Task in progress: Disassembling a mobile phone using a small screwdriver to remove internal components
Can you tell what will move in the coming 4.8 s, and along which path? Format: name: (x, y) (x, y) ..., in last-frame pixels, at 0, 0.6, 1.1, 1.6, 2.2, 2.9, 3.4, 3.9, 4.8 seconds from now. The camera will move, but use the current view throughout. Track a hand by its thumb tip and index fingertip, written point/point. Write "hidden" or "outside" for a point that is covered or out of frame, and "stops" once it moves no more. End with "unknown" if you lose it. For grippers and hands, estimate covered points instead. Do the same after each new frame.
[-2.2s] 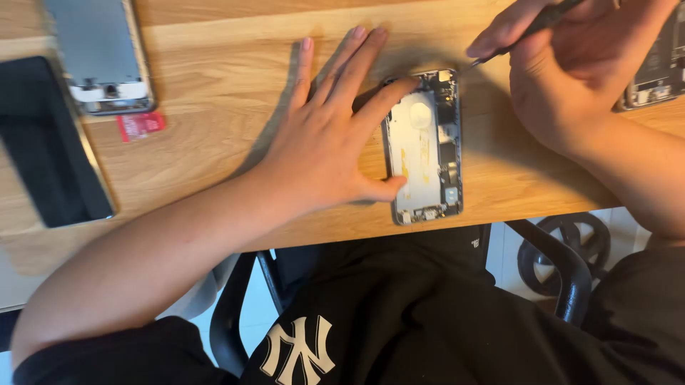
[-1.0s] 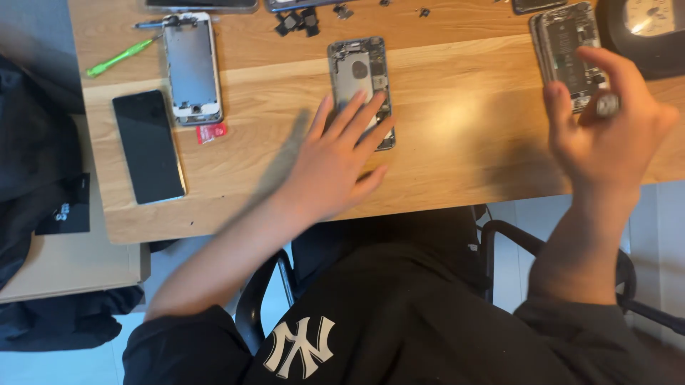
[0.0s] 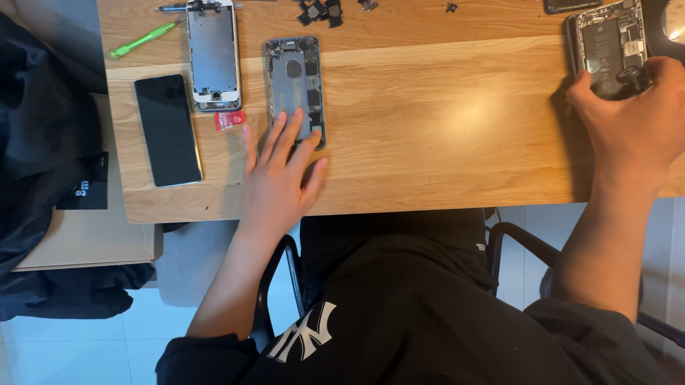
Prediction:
black precision screwdriver: (632, 79) (452, 124) (469, 111) (449, 85) (423, 51) (422, 54) (428, 69) (431, 66) (420, 60)
open phone chassis with empty battery bay: (295, 94) (279, 86) stops
open phone with black battery: (610, 51) (431, 101) (414, 122) (412, 121) (418, 133) stops
left hand: (321, 160)/(318, 134) (305, 153)/(303, 126) (350, 165)/(351, 142) (417, 141)/(399, 67) (414, 164)/(395, 69) (414, 164)/(395, 71) (415, 162)/(396, 86) (415, 164)/(393, 90) (416, 163)/(396, 82)
right hand: (581, 77)/(640, 70) (416, 128)/(469, 124) (468, 127)/(465, 131) unknown

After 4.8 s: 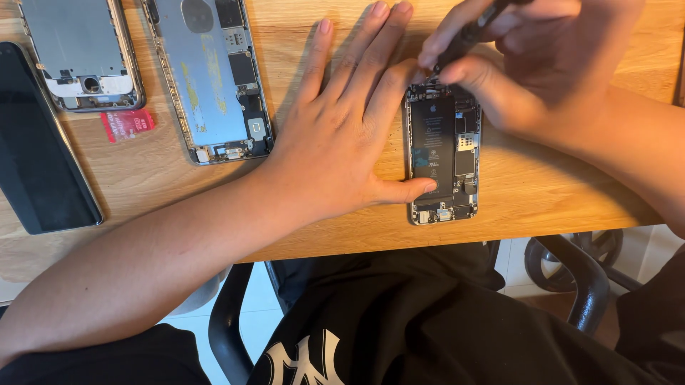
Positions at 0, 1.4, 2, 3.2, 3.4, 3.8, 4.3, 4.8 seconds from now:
black precision screwdriver: (471, 34) (489, 48) (496, 92) (480, 57) (491, 42) (499, 48) (480, 22) (477, 30)
left hand: (435, 192)/(409, 60) (428, 181)/(405, 91) (430, 180)/(406, 90) (430, 179)/(410, 85) (427, 178)/(408, 84) (430, 122)/(421, 112) (435, 144)/(430, 131) (431, 182)/(394, 61)
right hand: (452, 69)/(524, 11) (465, 78)/outside (528, 106)/(470, 87) (462, 90)/(517, 20) (475, 55)/outside (470, 73)/(480, 58) (496, 9)/(488, 14) (456, 51)/outside

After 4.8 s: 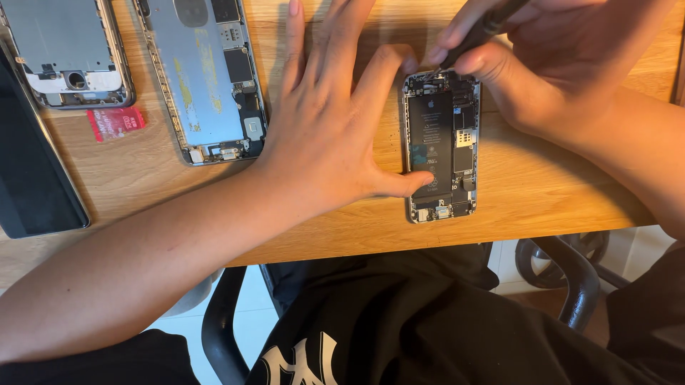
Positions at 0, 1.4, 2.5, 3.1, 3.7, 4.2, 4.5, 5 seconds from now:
black precision screwdriver: (484, 30) (488, 73) (490, 58) (479, 49) (506, 37) (485, 26) (481, 49) (471, 55)
left hand: (432, 183)/(396, 60) (430, 188)/(393, 71) (429, 184)/(403, 62) (428, 184)/(398, 61) (435, 115)/(426, 112) (439, 157)/(422, 86) (432, 180)/(397, 65) (431, 179)/(395, 64)
right hand: (461, 51)/outside (468, 75)/(531, 59) (474, 83)/(562, 29) (458, 93)/outside (500, 48)/outside (505, 16)/(491, 14) (456, 77)/outside (436, 93)/(513, 7)

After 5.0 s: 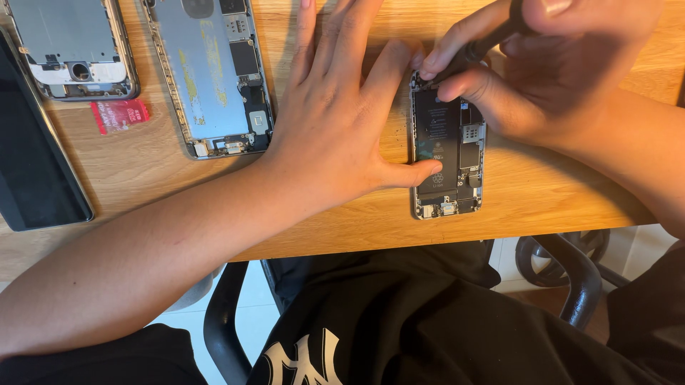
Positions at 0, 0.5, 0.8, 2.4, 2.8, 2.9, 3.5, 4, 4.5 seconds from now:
black precision screwdriver: (482, 47) (480, 49) (496, 62) (504, 24) (485, 21) (478, 20) (476, 25) (479, 37) (490, 51)
left hand: (436, 175)/(402, 58) (438, 173)/(403, 60) (437, 176)/(403, 63) (437, 110)/(429, 112) (437, 120)/(432, 118) (439, 138)/(420, 87) (438, 165)/(400, 56) (438, 166)/(401, 61) (438, 165)/(405, 64)
right hand: (444, 87)/outside (445, 79)/(524, 0) (476, 87)/(519, 60) (522, 14)/(506, 14) unknown

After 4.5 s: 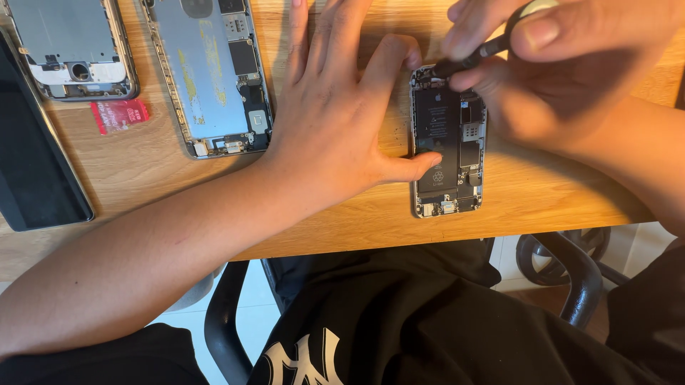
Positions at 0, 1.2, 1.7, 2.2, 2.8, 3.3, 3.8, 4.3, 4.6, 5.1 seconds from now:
black precision screwdriver: (487, 49) (483, 15) (486, 16) (482, 16) (478, 17) (519, 53) (490, 24) (481, 30) (478, 46) (487, 37)
left hand: (437, 163)/(403, 63) (438, 144)/(403, 65) (435, 110)/(432, 114) (438, 119)/(436, 115) (437, 175)/(392, 55) (436, 177)/(400, 59) (434, 176)/(399, 51) (434, 175)/(397, 48) (436, 176)/(395, 55) (436, 177)/(405, 50)
right hand: (474, 69)/(524, 33) (484, 22)/(480, 10) outside/(504, 16) unknown

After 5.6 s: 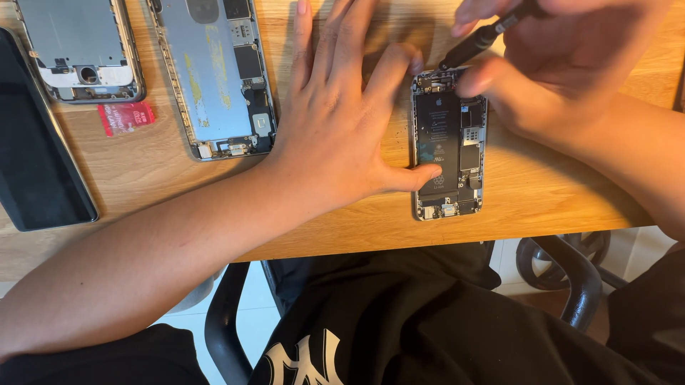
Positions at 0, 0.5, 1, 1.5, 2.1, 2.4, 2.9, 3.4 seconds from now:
black precision screwdriver: (488, 35) (480, 22) (491, 25) (475, 24) (476, 35) (488, 59) (480, 42) (479, 56)
left hand: (437, 177)/(404, 60) (439, 179)/(399, 58) (433, 108)/(424, 106) (440, 141)/(411, 64) (438, 161)/(400, 63) stops
right hand: (485, 59)/outside (474, 35)/(473, 22) (497, 19)/(478, 28) (495, 6)/(477, 20) (449, 56)/(469, 25) (455, 73)/(528, 50) (460, 63)/outside (456, 83)/(553, 42)

